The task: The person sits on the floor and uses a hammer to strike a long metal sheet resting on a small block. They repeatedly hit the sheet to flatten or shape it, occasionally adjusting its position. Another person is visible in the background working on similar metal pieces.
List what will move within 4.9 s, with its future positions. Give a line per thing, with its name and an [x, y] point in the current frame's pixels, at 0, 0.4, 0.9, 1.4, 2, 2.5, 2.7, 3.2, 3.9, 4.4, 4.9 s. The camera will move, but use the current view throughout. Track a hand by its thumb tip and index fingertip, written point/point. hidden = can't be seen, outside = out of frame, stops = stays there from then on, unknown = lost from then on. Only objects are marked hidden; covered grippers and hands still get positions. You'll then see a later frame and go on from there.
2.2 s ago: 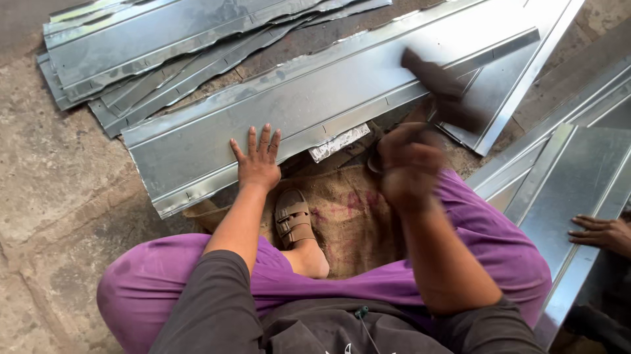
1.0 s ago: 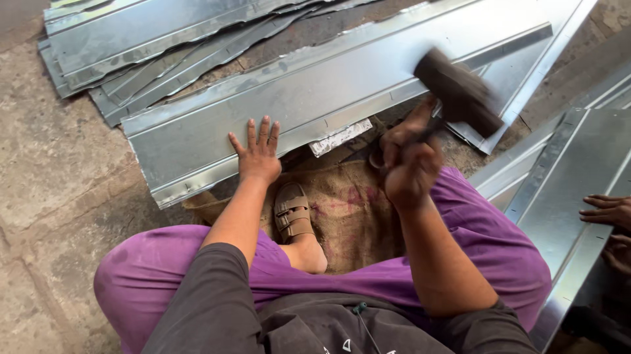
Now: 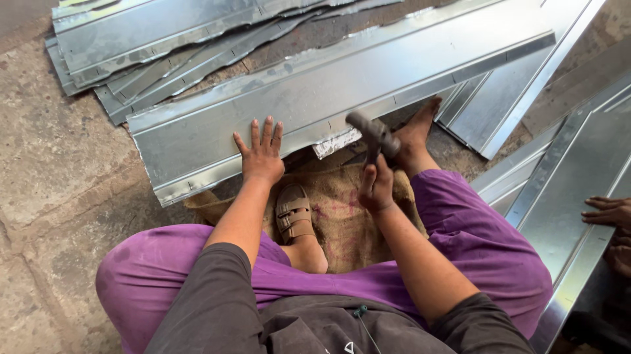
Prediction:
hammer: [374, 148] [354, 147] [371, 145] [398, 140] [394, 137] [470, 85] [601, 173] [470, 88] [571, 189] [527, 124] [426, 104]
long galvanized metal sheet: [327, 91] [330, 90] [335, 90] [326, 95] [300, 102] [282, 111] [287, 110] [295, 107] [304, 107] [296, 107] [298, 109]
left hand: [271, 153]/[279, 122] [270, 153]/[279, 123] [266, 153]/[272, 129] [263, 147]/[287, 115] [263, 149]/[294, 131] [293, 145]/[324, 129] [295, 145]/[325, 130] [293, 145]/[323, 128] [293, 144]/[320, 123] stops
right hand: [366, 164]/[363, 160] [359, 165]/[364, 171] [374, 163]/[380, 171] [397, 154]/[398, 165] [394, 150]/[398, 162] [470, 126]/[453, 144] [574, 175]/[542, 167] [440, 135]/[427, 140] [509, 156]/[474, 149] [471, 148]/[448, 146] [420, 132]/[408, 149]

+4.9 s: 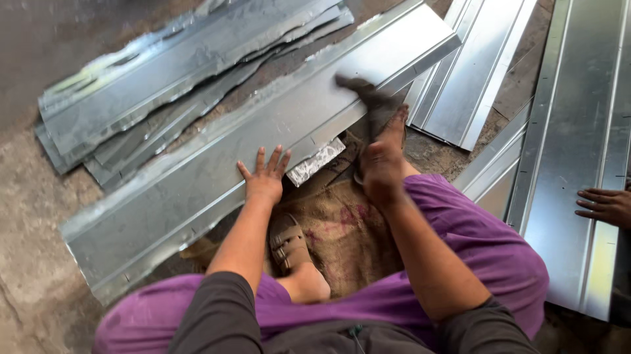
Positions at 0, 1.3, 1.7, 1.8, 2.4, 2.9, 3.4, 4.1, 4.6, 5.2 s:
hammer: [376, 116] [370, 158] [360, 144] [340, 160] [343, 149] [328, 158] [364, 140] [336, 149] [340, 143] [351, 123]
long galvanized metal sheet: [266, 144] [260, 146] [256, 150] [254, 147] [256, 148] [260, 149] [256, 153] [224, 172] [211, 179] [210, 179]
left hand: [269, 177]/[288, 151] [268, 181]/[288, 153] [267, 179]/[287, 152] [266, 180]/[287, 153] [266, 181]/[285, 153] [262, 183]/[288, 153] [236, 202]/[268, 171] [206, 222]/[201, 182] [236, 204]/[246, 171] [236, 202]/[249, 172]
right hand: [377, 143]/[370, 161] [360, 176]/[352, 173] [360, 175]/[351, 177] [345, 179]/[341, 180] [348, 165]/[351, 178] [340, 172]/[349, 181] [369, 153]/[371, 166] [345, 158]/[350, 172] [342, 160]/[349, 166] [364, 154]/[374, 133]

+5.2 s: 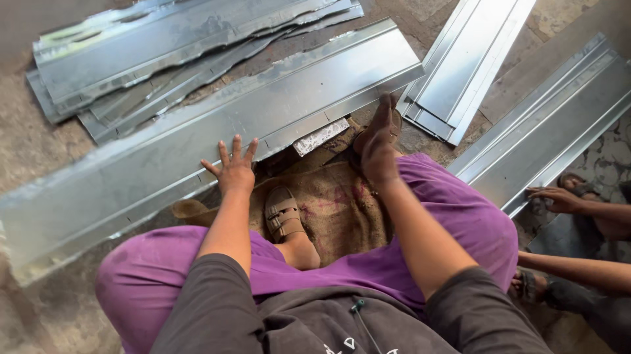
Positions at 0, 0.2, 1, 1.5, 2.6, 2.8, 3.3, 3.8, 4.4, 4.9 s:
hammer: [363, 104] [369, 96] [512, 114] [439, 75] [386, 106] [429, 116] [409, 111] [439, 102] [380, 130] [365, 133]
long galvanized metal sheet: [217, 144] [222, 144] [235, 140] [231, 136] [247, 129] [247, 132] [243, 133] [239, 133] [246, 129] [252, 130]
left hand: [239, 170]/[255, 142] [236, 168]/[252, 136] [241, 166]/[255, 137] [242, 164]/[256, 132] stops
right hand: [373, 133]/[384, 115] [376, 133]/[389, 108] [417, 115]/[420, 119] [416, 109]/[416, 102] [390, 138]/[397, 127] [398, 129]/[402, 129] [388, 144]/[396, 140] [402, 126]/[406, 122] [372, 150]/[376, 145] [372, 160]/[377, 151]

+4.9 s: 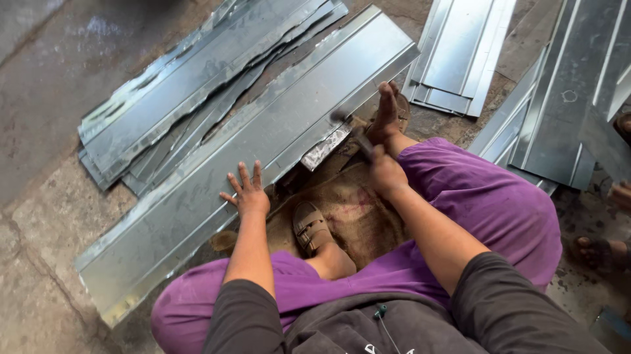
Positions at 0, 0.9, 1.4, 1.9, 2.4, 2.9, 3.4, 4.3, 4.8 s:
hammer: [359, 136] [348, 143] [331, 152] [305, 172] [291, 184] [292, 180] [360, 108] [451, 146] [520, 45]
long galvanized metal sheet: [251, 162] [243, 172] [208, 178] [190, 197] [181, 210] [184, 214] [174, 211] [179, 218] [182, 220]
left hand: [254, 197]/[256, 162] [246, 186]/[255, 184] [237, 194]/[232, 196] [191, 231]/[195, 231] [168, 263]/[192, 243] [183, 242]/[194, 238] [278, 167]/[256, 149] [293, 187]/[277, 156] [292, 188]/[279, 154]
right hand: [373, 159]/[376, 150] [366, 170]/[371, 157] [355, 174]/[358, 164] [333, 194]/[332, 182] [325, 206]/[322, 195] [318, 204]/[319, 196] [343, 98]/[343, 100] [351, 132]/[352, 124] [416, 69]/[414, 53]

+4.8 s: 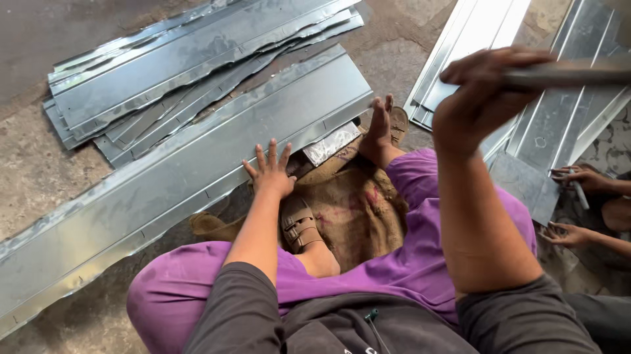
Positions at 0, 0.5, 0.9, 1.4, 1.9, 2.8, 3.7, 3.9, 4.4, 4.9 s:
hammer: [562, 76] [396, 75] [369, 146] [456, 147] [439, 109] [376, 119] [372, 135] [356, 145] [357, 181] [357, 197]
long galvanized metal sheet: [175, 187] [178, 183] [195, 175] [198, 173] [203, 171] [208, 169] [198, 173] [210, 176] [206, 172] [206, 171]
left hand: [294, 176]/[287, 140] [294, 178]/[287, 141] [296, 177]/[288, 141] [296, 178]/[289, 141] [296, 177]/[290, 141] [297, 182]/[292, 145] [296, 185]/[291, 148] [295, 186]/[292, 148] [260, 182]/[266, 149] [238, 173]/[240, 152]
right hand: [464, 79]/[465, 65] [390, 123]/[390, 109] [372, 164]/[379, 145] [411, 123]/[402, 106] [395, 131]/[399, 121] [370, 156]/[375, 152] [368, 171]/[380, 158] [363, 176]/[373, 165] [358, 212]/[366, 209] [362, 190]/[362, 180]

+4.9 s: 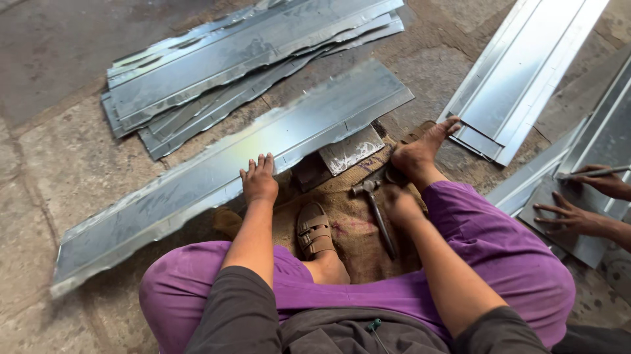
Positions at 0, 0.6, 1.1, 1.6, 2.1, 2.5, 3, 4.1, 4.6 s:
long galvanized metal sheet: [237, 169] [243, 168] [189, 82] [247, 59] stops
long galvanized metal sheet: [532, 64] [532, 64] [532, 64] [532, 64] [532, 64] [532, 64] [532, 64] [530, 77] [558, 48]
left hand: [264, 173]/[268, 153] [250, 175]/[265, 158] [254, 67]/[265, 42] [311, 160]/[306, 136] [301, 177]/[294, 156] [330, 177]/[329, 152] [359, 165]/[360, 143] [371, 178]/[373, 148] [372, 180]/[376, 157]
right hand: [385, 200]/[386, 190] [392, 112]/[391, 113] [421, 26]/outside [419, 171]/[420, 163] [409, 172]/[411, 163] [418, 162]/[419, 152] [452, 132]/[444, 133] [471, 121]/[480, 114] [448, 112]/[451, 109]

